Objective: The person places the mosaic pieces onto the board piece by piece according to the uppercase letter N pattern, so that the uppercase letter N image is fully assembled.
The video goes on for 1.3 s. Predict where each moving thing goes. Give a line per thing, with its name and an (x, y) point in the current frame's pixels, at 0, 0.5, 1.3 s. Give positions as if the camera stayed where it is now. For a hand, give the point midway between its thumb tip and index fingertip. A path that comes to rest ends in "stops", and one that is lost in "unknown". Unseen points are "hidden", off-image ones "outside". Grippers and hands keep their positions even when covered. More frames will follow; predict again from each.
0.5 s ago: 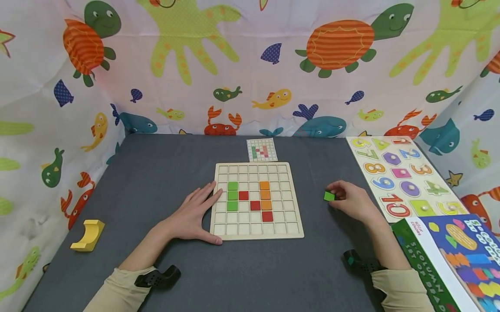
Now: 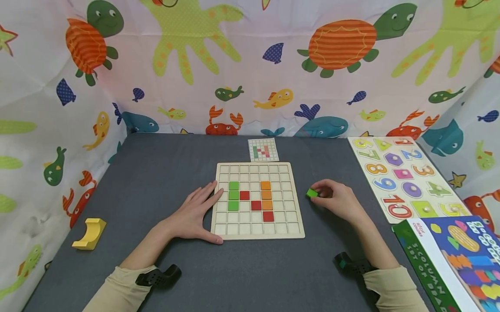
green square mosaic tile: (312, 193) (275, 200) hidden
right hand: (312, 193) (276, 201) unknown

